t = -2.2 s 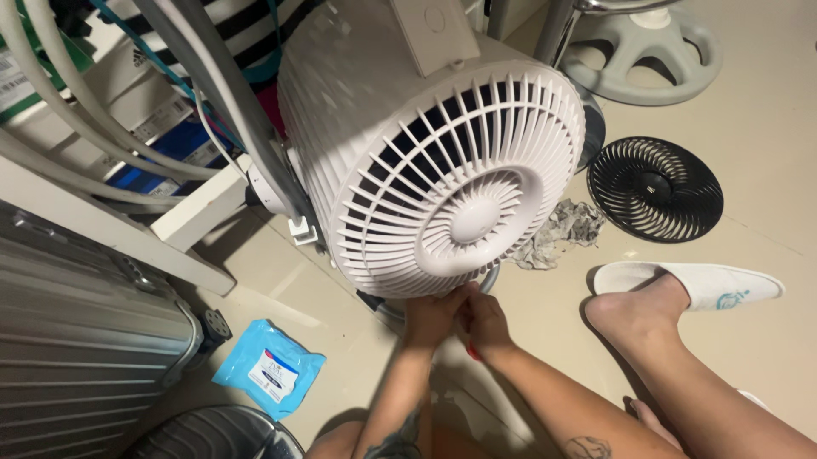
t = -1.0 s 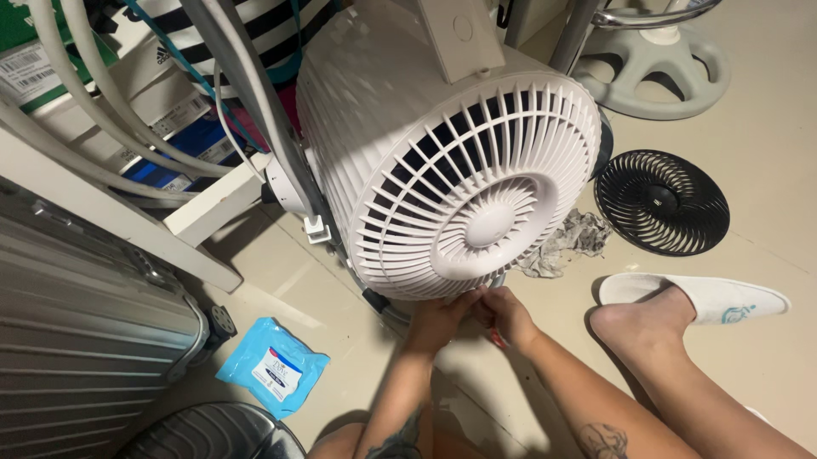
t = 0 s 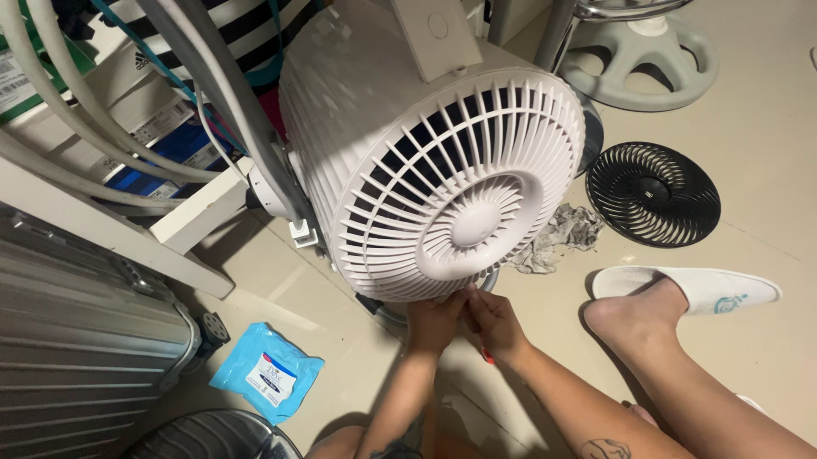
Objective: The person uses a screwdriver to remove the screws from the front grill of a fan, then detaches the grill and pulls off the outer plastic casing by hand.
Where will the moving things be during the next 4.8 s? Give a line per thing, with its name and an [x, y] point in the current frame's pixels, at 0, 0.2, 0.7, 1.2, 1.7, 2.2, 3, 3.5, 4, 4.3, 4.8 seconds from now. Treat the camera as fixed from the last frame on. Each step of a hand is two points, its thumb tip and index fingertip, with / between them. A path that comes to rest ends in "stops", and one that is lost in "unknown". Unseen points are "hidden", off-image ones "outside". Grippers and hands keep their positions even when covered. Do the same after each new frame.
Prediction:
white double-head fan on a grey tube stand: [429, 161] [429, 161] [429, 161] [429, 161] [429, 161] [429, 161] [429, 161] [432, 146] [419, 170] [417, 183] [413, 203]
red-handled screwdriver: [481, 339] [482, 339] [519, 351] [576, 386] [595, 409] [601, 387] stops
left hand: [466, 289]/[464, 280] [467, 288]/[460, 276] [465, 289]/[461, 276] [438, 298]/[444, 289] [411, 363]/[409, 344] [326, 385]/[314, 366] [348, 328]/[338, 318] [340, 266]/[320, 250] [343, 249]/[334, 250] [352, 273]/[342, 267] [381, 310]/[368, 313]
right hand: [475, 291]/[460, 311] [476, 290]/[464, 317] [502, 297]/[492, 317] [550, 333]/[552, 327] [604, 330]/[602, 308] [538, 417]/[521, 387] [455, 401]/[434, 370] [600, 342]/[617, 288] [501, 187]/[556, 100] [511, 206]/[566, 107] [569, 178]/[590, 89]

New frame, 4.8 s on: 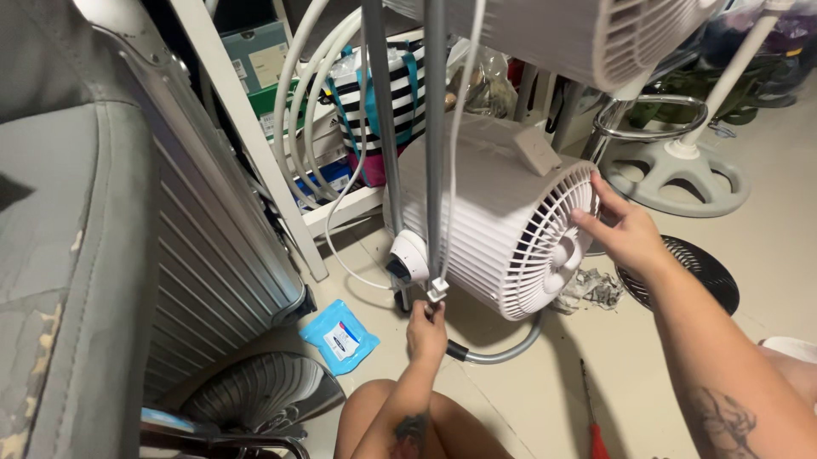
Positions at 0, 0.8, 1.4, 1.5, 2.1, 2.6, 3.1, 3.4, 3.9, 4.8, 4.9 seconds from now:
white double-head fan on a grey tube stand: [485, 217] [524, 220] [517, 228] [511, 230] [507, 206] [482, 201] [477, 192] [527, 187] [527, 187] [515, 182] [512, 185]
left hand: [442, 307]/[431, 308] [353, 168]/[358, 170] [383, 137]/[416, 192] [380, 144]/[416, 197] [417, 181]/[453, 216] [546, 173]/[545, 189] [548, 210]/[530, 183] [418, 190]/[407, 178] [331, 171]/[344, 171] [379, 83]/[389, 93] [377, 89]/[386, 99]
right hand: [574, 218]/[592, 177] [473, 191]/[489, 175] [464, 181]/[480, 178] [465, 183]/[480, 184] [503, 176]/[507, 177] [561, 133]/[566, 135] [620, 136]/[627, 115] [487, 248]/[507, 207] [579, 258]/[593, 245] [573, 176]/[584, 177] [583, 169]/[586, 169]

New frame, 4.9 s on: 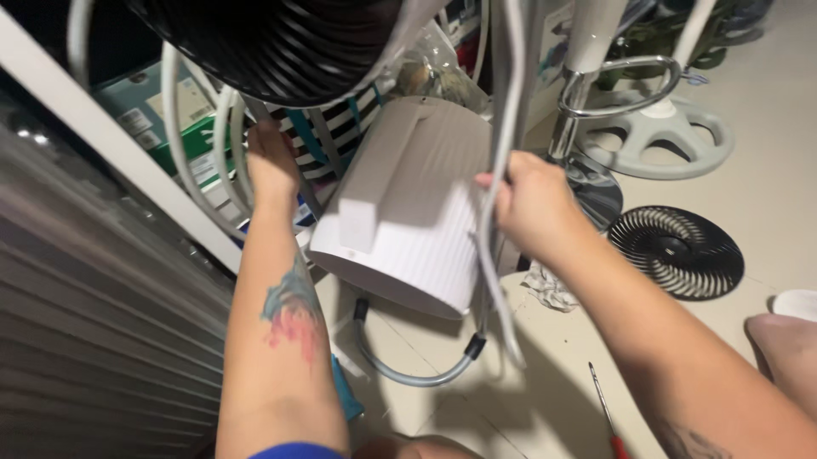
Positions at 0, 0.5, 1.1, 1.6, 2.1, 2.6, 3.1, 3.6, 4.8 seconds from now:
left hand: [262, 117]/[282, 123] [257, 163]/[276, 174] [287, 194]/[309, 205] [345, 152]/[300, 146] [408, 356]/[405, 321] [422, 283]/[412, 233] [395, 195]/[380, 166] [383, 289]/[360, 257] [383, 311]/[401, 336]
right hand: [485, 178]/[492, 176] [497, 121]/[500, 130] [511, 102]/[500, 102] [503, 101]/[489, 103] [574, 244]/[578, 232] [606, 381]/[602, 375] [610, 386]/[606, 381] [515, 292]/[517, 252] [561, 370]/[560, 363]

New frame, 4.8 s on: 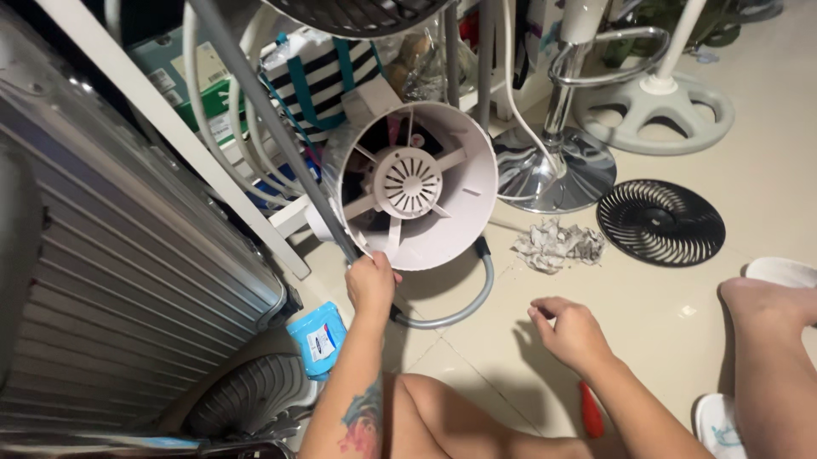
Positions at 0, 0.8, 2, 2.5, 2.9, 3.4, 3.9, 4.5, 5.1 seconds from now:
left hand: [378, 252]/[393, 275] [374, 270]/[352, 251] [363, 277]/[336, 254] [282, 303]/[330, 256] [318, 285]/[383, 233] [420, 281]/[438, 280] [397, 270]/[411, 278] [405, 266]/[414, 265] [426, 293]/[420, 287]
right hand: [533, 311]/[533, 306] [446, 298]/[446, 260] [435, 304]/[426, 255] [464, 262]/[471, 233] [467, 284]/[469, 231] [533, 260]/[531, 238] [500, 128]/[492, 118] [502, 195]/[501, 179] [525, 287]/[529, 295]

